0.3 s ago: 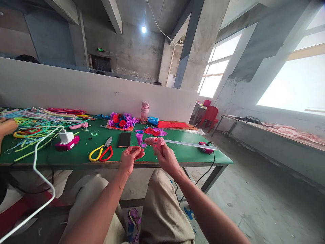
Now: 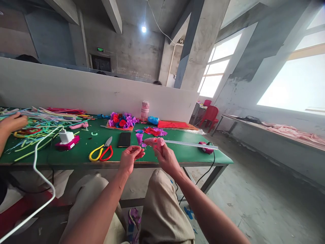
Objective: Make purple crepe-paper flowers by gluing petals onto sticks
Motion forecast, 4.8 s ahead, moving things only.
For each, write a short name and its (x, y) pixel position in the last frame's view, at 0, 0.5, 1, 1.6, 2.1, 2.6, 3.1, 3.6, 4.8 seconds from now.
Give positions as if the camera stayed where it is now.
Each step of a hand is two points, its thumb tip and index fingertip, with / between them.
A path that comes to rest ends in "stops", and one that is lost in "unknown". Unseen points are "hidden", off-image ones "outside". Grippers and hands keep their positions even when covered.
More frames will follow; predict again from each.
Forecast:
pink hot glue gun: (157, 143) (169, 144) (179, 148) stops
purple paper flower on a stick: (139, 138) (138, 138) (140, 140) (144, 143) (148, 143) (147, 143) (146, 144) (147, 144) (144, 143)
left hand: (142, 148)/(140, 148) (141, 148)/(139, 148) (143, 149)/(140, 150) (147, 153)/(143, 153) (152, 154)/(147, 153) (151, 152)/(146, 153) (150, 156)/(146, 154) (152, 154)/(147, 153) (150, 153)/(146, 153)
right hand: (155, 149)/(154, 146) (168, 144)/(168, 149) (173, 145)/(177, 148) (151, 146)/(145, 147) (158, 145)/(149, 149) (151, 149)/(146, 147) (144, 154)/(144, 145) (154, 147)/(149, 150) (154, 150)/(151, 154)

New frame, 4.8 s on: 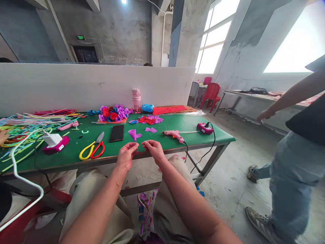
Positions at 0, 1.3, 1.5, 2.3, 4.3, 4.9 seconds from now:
purple paper flower on a stick: (133, 135) (140, 144) (132, 133) (121, 130) (133, 115) (134, 116)
left hand: (139, 144)/(136, 145) (141, 146)/(141, 146) (138, 143)/(137, 142) (127, 139)/(126, 140) (136, 120)/(135, 122) (136, 120)/(137, 123)
right hand: (144, 141)/(143, 145) (139, 148)/(140, 149) (137, 150)/(138, 150) (133, 148)/(132, 150) unknown

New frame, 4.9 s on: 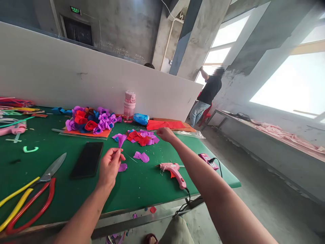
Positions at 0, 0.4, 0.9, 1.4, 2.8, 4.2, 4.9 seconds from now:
pink hot glue gun: (173, 171) (173, 171) (173, 171) (173, 171) (172, 167) (156, 178) (154, 178)
purple paper flower on a stick: (121, 140) (126, 142) (134, 144) (127, 144) (141, 156) (145, 160) (144, 161)
purple crepe-paper petal: (141, 157) (141, 157) (142, 157) (143, 148) (138, 174) (138, 178) (138, 180)
left hand: (123, 150)/(123, 151) (126, 151)/(126, 153) (133, 153)/(133, 156) (137, 155)/(133, 154) (142, 172)/(138, 174) (138, 177)/(135, 180) (138, 178)/(136, 181)
right hand: (158, 136)/(156, 136) (145, 159)/(142, 155) (145, 156)/(144, 155) (141, 150)/(143, 149) (177, 178)/(178, 178) (158, 190)/(160, 192) (157, 189)/(158, 191)

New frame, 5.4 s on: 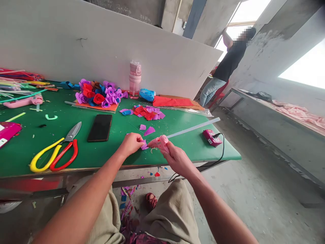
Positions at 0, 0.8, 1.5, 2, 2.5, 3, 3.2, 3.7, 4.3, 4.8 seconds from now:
pink hot glue gun: (160, 143) (159, 143) (159, 143) (158, 144) (159, 143) (158, 144) (160, 144) (159, 144) (166, 144) (180, 138)
purple paper flower on a stick: (150, 131) (149, 131) (150, 131) (150, 131) (150, 131) (150, 131) (150, 131) (150, 131) (150, 131) (143, 120)
purple crepe-paper petal: (144, 145) (143, 145) (144, 145) (143, 146) (144, 145) (143, 145) (144, 145) (143, 145) (144, 145) (146, 134)
left hand: (143, 144)/(141, 147) (143, 145)/(141, 147) (143, 144)/(142, 147) (144, 144)/(142, 147) (143, 145)/(142, 147) (144, 144)/(142, 147) (144, 144)/(142, 147) (144, 144)/(142, 147) (144, 144)/(142, 146) (146, 135)/(142, 135)
right hand: (162, 150)/(164, 153) (162, 151)/(162, 154) (162, 150)/(165, 154) (161, 151)/(163, 154) (162, 151)/(165, 155) (160, 152)/(165, 156) (162, 152)/(166, 156) (162, 151)/(165, 155) (167, 150)/(170, 155) (180, 138)/(184, 144)

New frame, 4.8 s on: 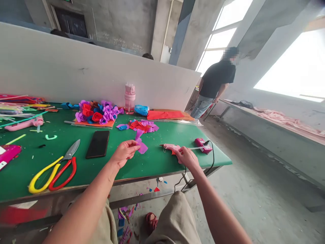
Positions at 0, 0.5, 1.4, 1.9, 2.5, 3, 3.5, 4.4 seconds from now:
purple paper flower on a stick: (139, 134) (140, 149) (121, 135) (125, 138) (126, 138) (127, 138) (129, 141) (128, 143)
purple crepe-paper petal: (142, 146) (136, 169) (139, 139) (131, 139) (130, 141) (128, 140) (129, 143) (129, 144)
left hand: (142, 148)/(138, 148) (138, 166)/(136, 166) (121, 149)/(122, 150) (124, 150)/(124, 152) (125, 152)/(125, 153) (126, 152)/(127, 153) stops
right hand: (174, 148)/(178, 154) (134, 165)/(135, 171) (143, 138)/(138, 144) (135, 140)/(130, 145) (133, 140)/(129, 148) (132, 140)/(128, 147) stops

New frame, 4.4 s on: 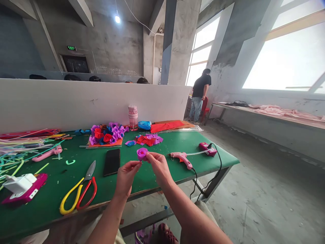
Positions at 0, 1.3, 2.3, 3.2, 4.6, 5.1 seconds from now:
right hand: (146, 153)/(140, 159) (142, 164)/(138, 158) (144, 158)/(141, 160) (143, 161)/(143, 164) (139, 167)/(139, 168) (157, 165)/(156, 164)

